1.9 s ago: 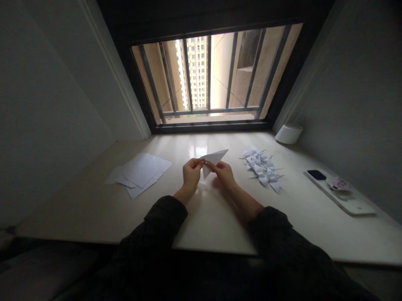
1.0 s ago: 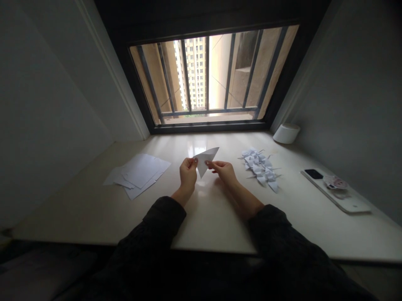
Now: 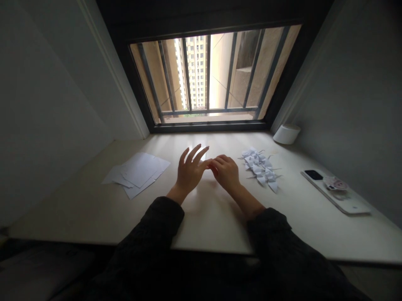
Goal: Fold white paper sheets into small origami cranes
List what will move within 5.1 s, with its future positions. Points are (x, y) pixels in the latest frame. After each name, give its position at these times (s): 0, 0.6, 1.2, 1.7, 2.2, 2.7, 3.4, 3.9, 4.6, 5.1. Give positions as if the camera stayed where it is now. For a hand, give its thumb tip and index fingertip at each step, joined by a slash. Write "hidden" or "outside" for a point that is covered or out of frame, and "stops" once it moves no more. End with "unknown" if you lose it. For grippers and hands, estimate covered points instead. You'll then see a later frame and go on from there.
left hand: (209, 166)/(213, 163) (204, 164)/(208, 164) (203, 164)/(207, 167) (197, 161)/(203, 159) (200, 163)/(205, 165) (195, 160)/(198, 163) (197, 160)/(198, 161) (201, 158)/(203, 162) (202, 160)/(204, 164) (202, 162)/(199, 153)
right hand: (210, 164)/(210, 166) (209, 166)/(207, 166) (209, 166)/(207, 168) (213, 164)/(211, 166) (208, 166)/(207, 167) (213, 162)/(214, 165) (217, 157)/(218, 158) (208, 160)/(210, 166) stops

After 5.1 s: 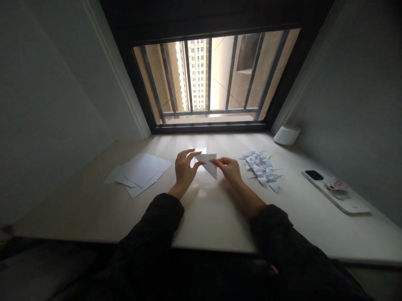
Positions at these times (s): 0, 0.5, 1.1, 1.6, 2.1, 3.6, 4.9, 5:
small white origami paper: (209, 162) (213, 160) (214, 161) (213, 157) (209, 153) (209, 153) (207, 165) (207, 165)
left hand: (203, 161)/(201, 153) (202, 159)/(201, 160) (209, 168)/(206, 166) (203, 160)/(201, 161) (198, 156)/(197, 157) (201, 158)/(196, 155) (207, 163)/(207, 156) (207, 163)/(206, 156)
right hand: (212, 160)/(213, 164) (220, 154)/(221, 162) (222, 154)/(220, 159) (223, 154)/(222, 158) (220, 155)/(223, 150) (220, 154)/(225, 154) (213, 157)/(215, 154) (213, 157)/(214, 154)

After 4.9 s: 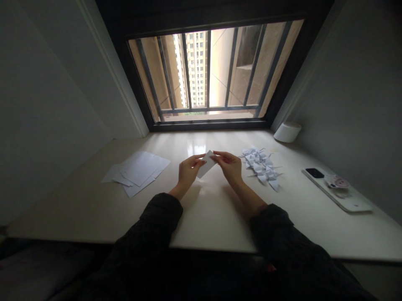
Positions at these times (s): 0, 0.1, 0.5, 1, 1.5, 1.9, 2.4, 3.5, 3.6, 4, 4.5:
small white origami paper: (206, 164) (206, 164) (205, 163) (206, 162) (205, 161) (202, 161) (203, 162) (208, 156) (208, 156) (208, 156) (204, 158)
left hand: (206, 162)/(206, 155) (206, 161)/(205, 155) (204, 160)/(201, 154) (205, 160)/(200, 153) (203, 158)/(201, 154) (200, 157)/(197, 154) (200, 157)/(199, 155) (210, 161)/(208, 161) (210, 161)/(207, 161) (208, 162)/(207, 162) (201, 157)/(200, 158)
right hand: (212, 156)/(214, 152) (212, 156)/(214, 152) (209, 159)/(210, 153) (206, 161)/(208, 164) (205, 162)/(206, 166) (204, 162)/(205, 166) (203, 164)/(207, 170) (218, 152)/(217, 158) (220, 152)/(219, 157) (223, 151)/(220, 158) (206, 165)/(208, 168)

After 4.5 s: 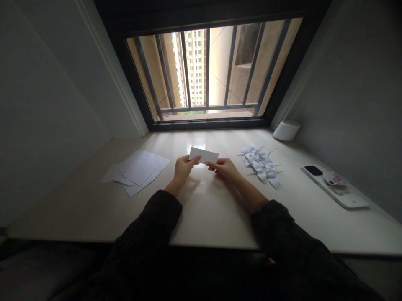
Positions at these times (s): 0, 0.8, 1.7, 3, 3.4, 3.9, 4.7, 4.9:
left hand: (201, 156)/(200, 157) (194, 152)/(195, 153) (187, 151)/(190, 155) (188, 150)/(193, 157) (185, 148)/(188, 149) (202, 157)/(203, 149) (205, 159)/(203, 159) (207, 160)/(203, 159)
right hand: (207, 163)/(208, 167) (203, 164)/(204, 170) (199, 166)/(200, 171) (202, 166)/(203, 171) (206, 164)/(208, 169) (208, 163)/(211, 165) (208, 161)/(204, 161) (208, 161)/(206, 162)

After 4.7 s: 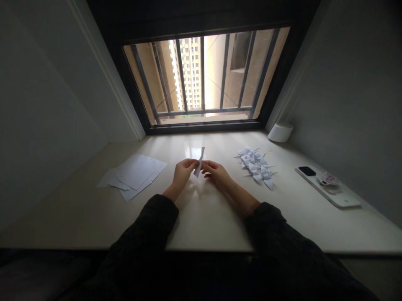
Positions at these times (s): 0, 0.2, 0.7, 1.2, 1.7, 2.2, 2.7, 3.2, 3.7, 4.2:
small white origami paper: (200, 162) (202, 163) (203, 161) (204, 161) (203, 159) (203, 158) (203, 155) (200, 153) (202, 155) (202, 156)
left hand: (200, 162)/(198, 163) (202, 164)/(198, 162) (200, 162)/(198, 157) (208, 171)/(202, 157) (196, 161)/(196, 166) (194, 162)/(196, 162) (188, 153)/(194, 154) (193, 157)/(191, 158) (197, 159)/(191, 154) (195, 158)/(195, 159)
right hand: (202, 165)/(199, 164) (203, 165)/(201, 165) (205, 162)/(205, 165) (203, 165)/(207, 171) (210, 160)/(211, 166) (216, 159)/(211, 157) (210, 158)/(211, 161) (210, 157)/(210, 160) (213, 156)/(215, 155) (213, 156)/(212, 157)

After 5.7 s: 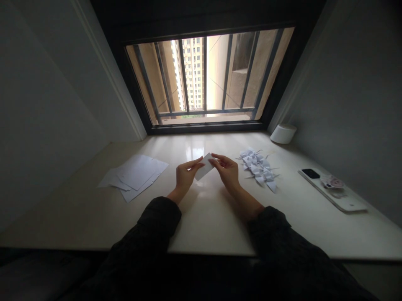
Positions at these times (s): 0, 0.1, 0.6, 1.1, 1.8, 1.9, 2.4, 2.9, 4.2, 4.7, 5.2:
small white origami paper: (204, 166) (204, 166) (205, 162) (203, 162) (207, 157) stops
left hand: (204, 164)/(201, 157) (204, 165)/(202, 158) (202, 163)/(198, 156) (200, 161)/(197, 156) (207, 165)/(207, 166) (207, 165)/(206, 168) (205, 165)/(204, 167) (202, 163)/(201, 165) (195, 158)/(195, 161) (190, 157)/(189, 165) (178, 154)/(183, 159)
right hand: (212, 160)/(212, 155) (212, 160)/(212, 154) (204, 165)/(206, 168) (206, 165)/(205, 168) (210, 163)/(209, 167) (209, 162)/(209, 167) (217, 158)/(216, 162) (217, 156)/(214, 163) (205, 169)/(205, 172) stops

